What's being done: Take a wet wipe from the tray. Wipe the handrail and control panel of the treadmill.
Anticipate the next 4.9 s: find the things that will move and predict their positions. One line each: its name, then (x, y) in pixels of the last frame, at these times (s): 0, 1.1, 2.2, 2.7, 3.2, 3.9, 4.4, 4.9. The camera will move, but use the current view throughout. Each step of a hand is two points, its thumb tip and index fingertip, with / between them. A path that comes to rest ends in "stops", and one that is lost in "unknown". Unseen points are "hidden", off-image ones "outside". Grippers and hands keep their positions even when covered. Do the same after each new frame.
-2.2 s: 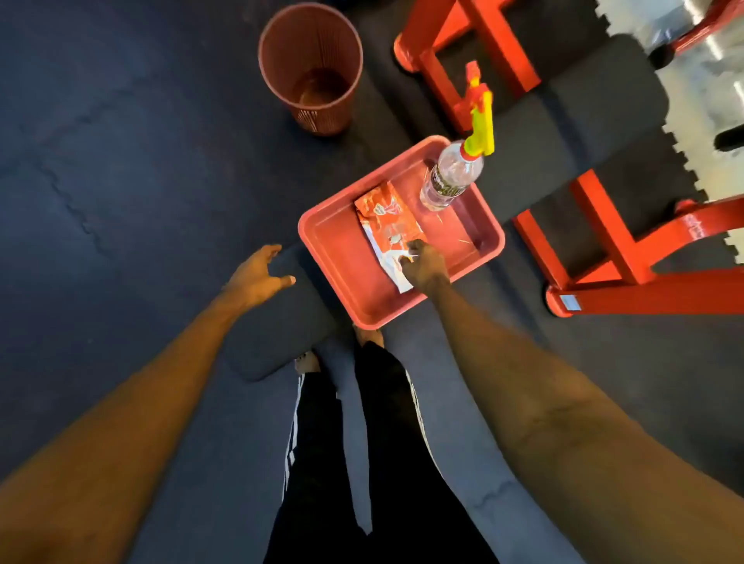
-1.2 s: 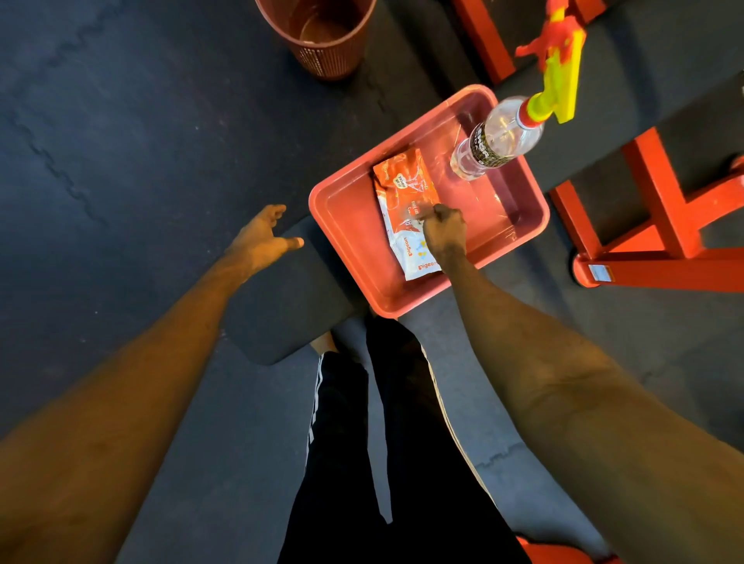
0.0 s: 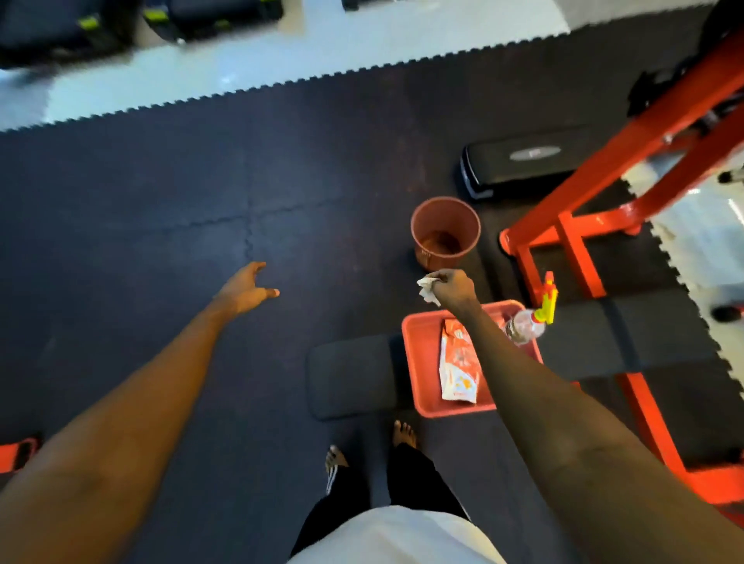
white wet wipe: (428, 290) outside outside outside outside outside outside outside
left hand: (277, 293)/(262, 266) outside outside outside outside outside outside outside
right hand: (425, 290)/(423, 287) outside outside outside outside outside outside outside

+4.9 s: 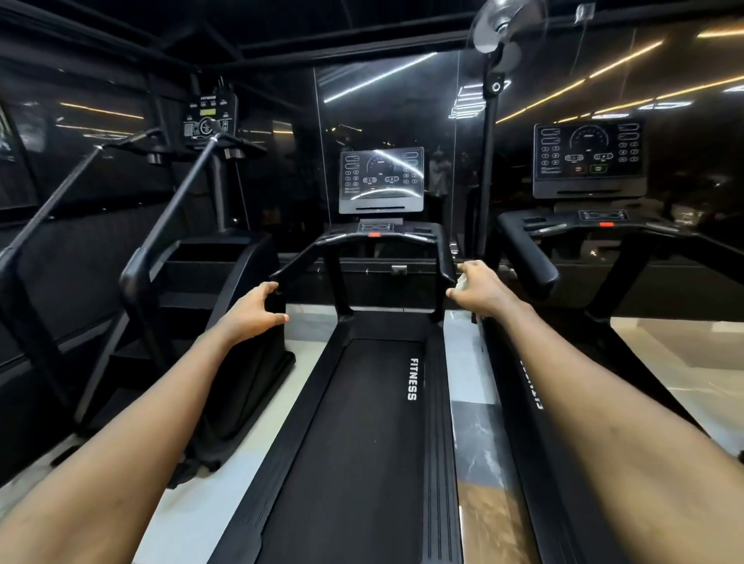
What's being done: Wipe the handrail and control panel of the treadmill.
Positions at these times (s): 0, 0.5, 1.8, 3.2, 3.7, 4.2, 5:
white wet wipe: (462, 283) (405, 238) (328, 193) (287, 258) (277, 263) (274, 265) (271, 267)
left hand: (286, 323)/(274, 288) (298, 264)/(290, 246) (267, 213)/(257, 206) (269, 276)/(267, 282) (267, 279)/(269, 280) (268, 278)/(270, 282) (268, 279)/(270, 286)
right hand: (452, 294)/(465, 273) (397, 243)/(405, 230) (325, 194)/(328, 190) (284, 263)/(280, 263) (275, 266)/(274, 270) (272, 270)/(271, 272) (265, 271)/(271, 279)

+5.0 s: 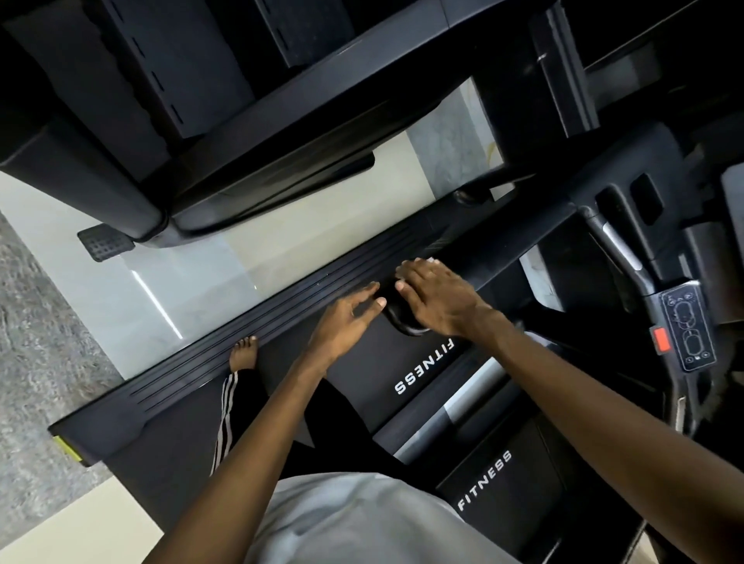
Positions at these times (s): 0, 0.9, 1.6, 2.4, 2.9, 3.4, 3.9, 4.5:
white wet wipe: (428, 263) (459, 276) (471, 277) (418, 259) (444, 254) (469, 249) (497, 243) (479, 229)
left hand: (386, 302)/(380, 286) (389, 297)/(386, 277) (403, 295)/(388, 277) (408, 293)/(383, 281) (396, 293)/(378, 277) (401, 287)/(385, 271) (439, 292)/(403, 258) (434, 275)/(393, 270)
right hand: (399, 287)/(400, 273) (435, 297)/(444, 271) (441, 304)/(450, 274) (407, 276)/(407, 265) (408, 257)/(406, 256) (432, 240)/(436, 240) (470, 267)/(481, 245) (471, 243)/(464, 230)

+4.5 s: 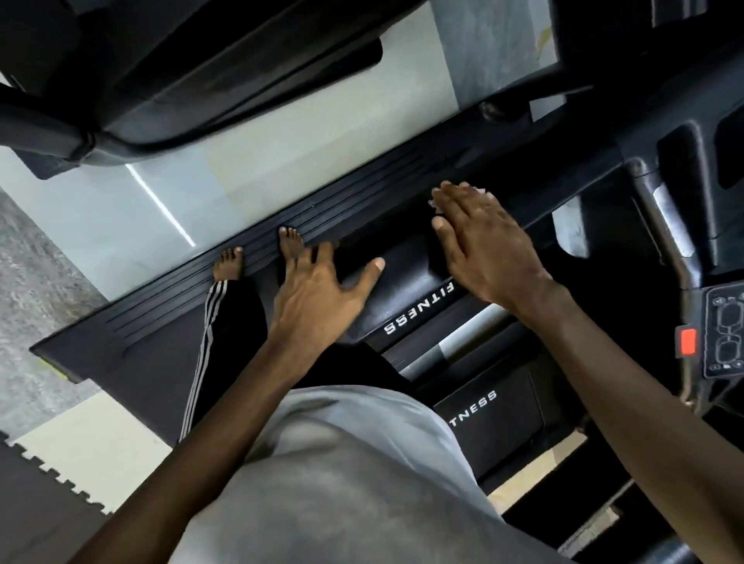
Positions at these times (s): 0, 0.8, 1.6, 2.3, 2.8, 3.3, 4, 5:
white wet wipe: (458, 195) hidden (500, 208) (531, 176) (496, 164) (499, 168) (502, 174) (566, 155)
left hand: (377, 264)/(332, 244) (385, 264)/(344, 244) (428, 286)/(375, 233) (447, 287)/(395, 228) (456, 284)/(385, 226) (451, 283)/(374, 217) (464, 275)/(415, 209) (501, 251)/(452, 196)
right hand: (440, 219)/(440, 191) (391, 204)/(388, 206) (471, 240)/(484, 202) (517, 205)/(512, 173) (477, 183)/(469, 173) (417, 198)/(407, 197) (494, 206)/(482, 180) (553, 188)/(551, 154)

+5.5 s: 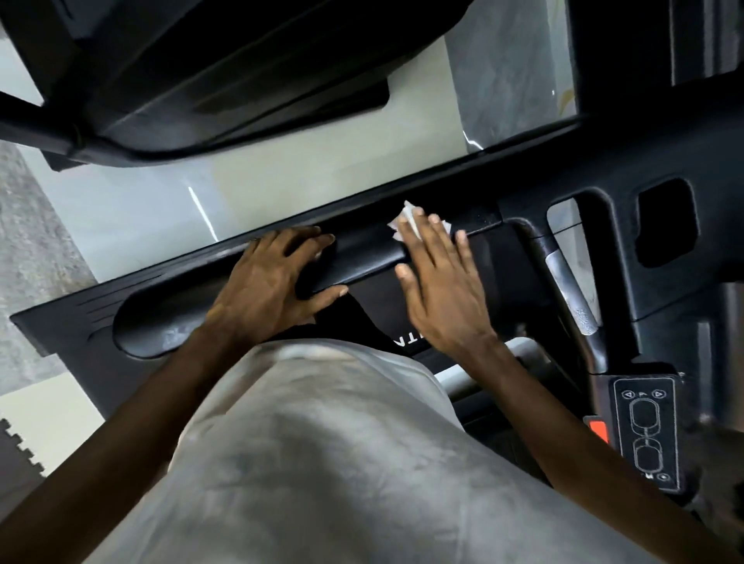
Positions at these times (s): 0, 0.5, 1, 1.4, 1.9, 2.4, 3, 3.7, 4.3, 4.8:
white wet wipe: (416, 222) (479, 200) (423, 183) (412, 168) (419, 179) (468, 195) (497, 202) (449, 159) (532, 199) (556, 232)
left hand: (341, 287)/(327, 238) (343, 287)/(324, 234) (336, 283)/(324, 226) (338, 284)/(323, 214) (349, 278)/(346, 209) (388, 275)/(368, 204) (397, 271)/(374, 198) (421, 260)/(388, 186) (433, 258)/(420, 183) (435, 255)/(427, 180)
right hand: (405, 266)/(412, 217) (447, 240)/(478, 198) (403, 212)/(422, 183) (397, 186)/(403, 181) (415, 200)/(415, 183) (448, 232)/(473, 196) (454, 229)/(501, 204) (424, 161)/(441, 162) (494, 227)/(535, 202) (512, 241)/(556, 229)

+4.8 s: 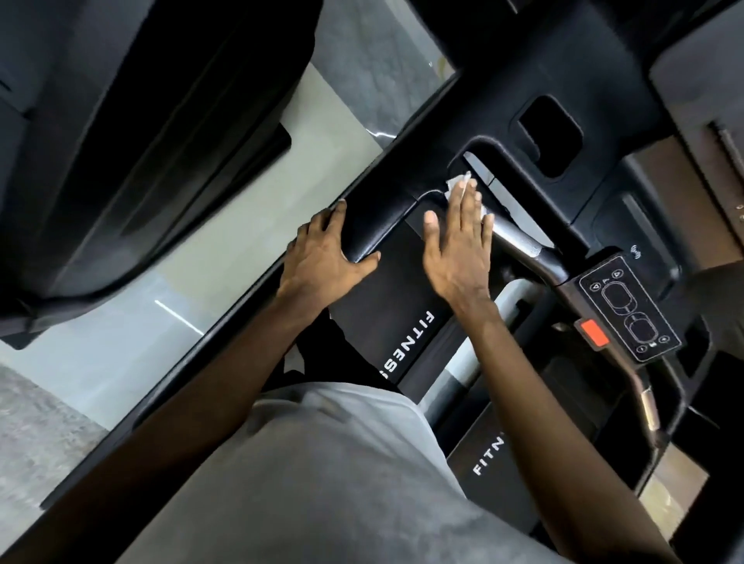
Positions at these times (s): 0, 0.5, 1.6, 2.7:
white wet wipe: (462, 188) (419, 177) (447, 145) (424, 206)
left hand: (377, 256)/(339, 199) (378, 253)/(343, 196) (399, 232)/(362, 188) (366, 281)/(334, 226)
right hand: (431, 213)/(462, 185) (393, 213)/(419, 171) (422, 168)/(442, 134) (396, 237)/(420, 206)

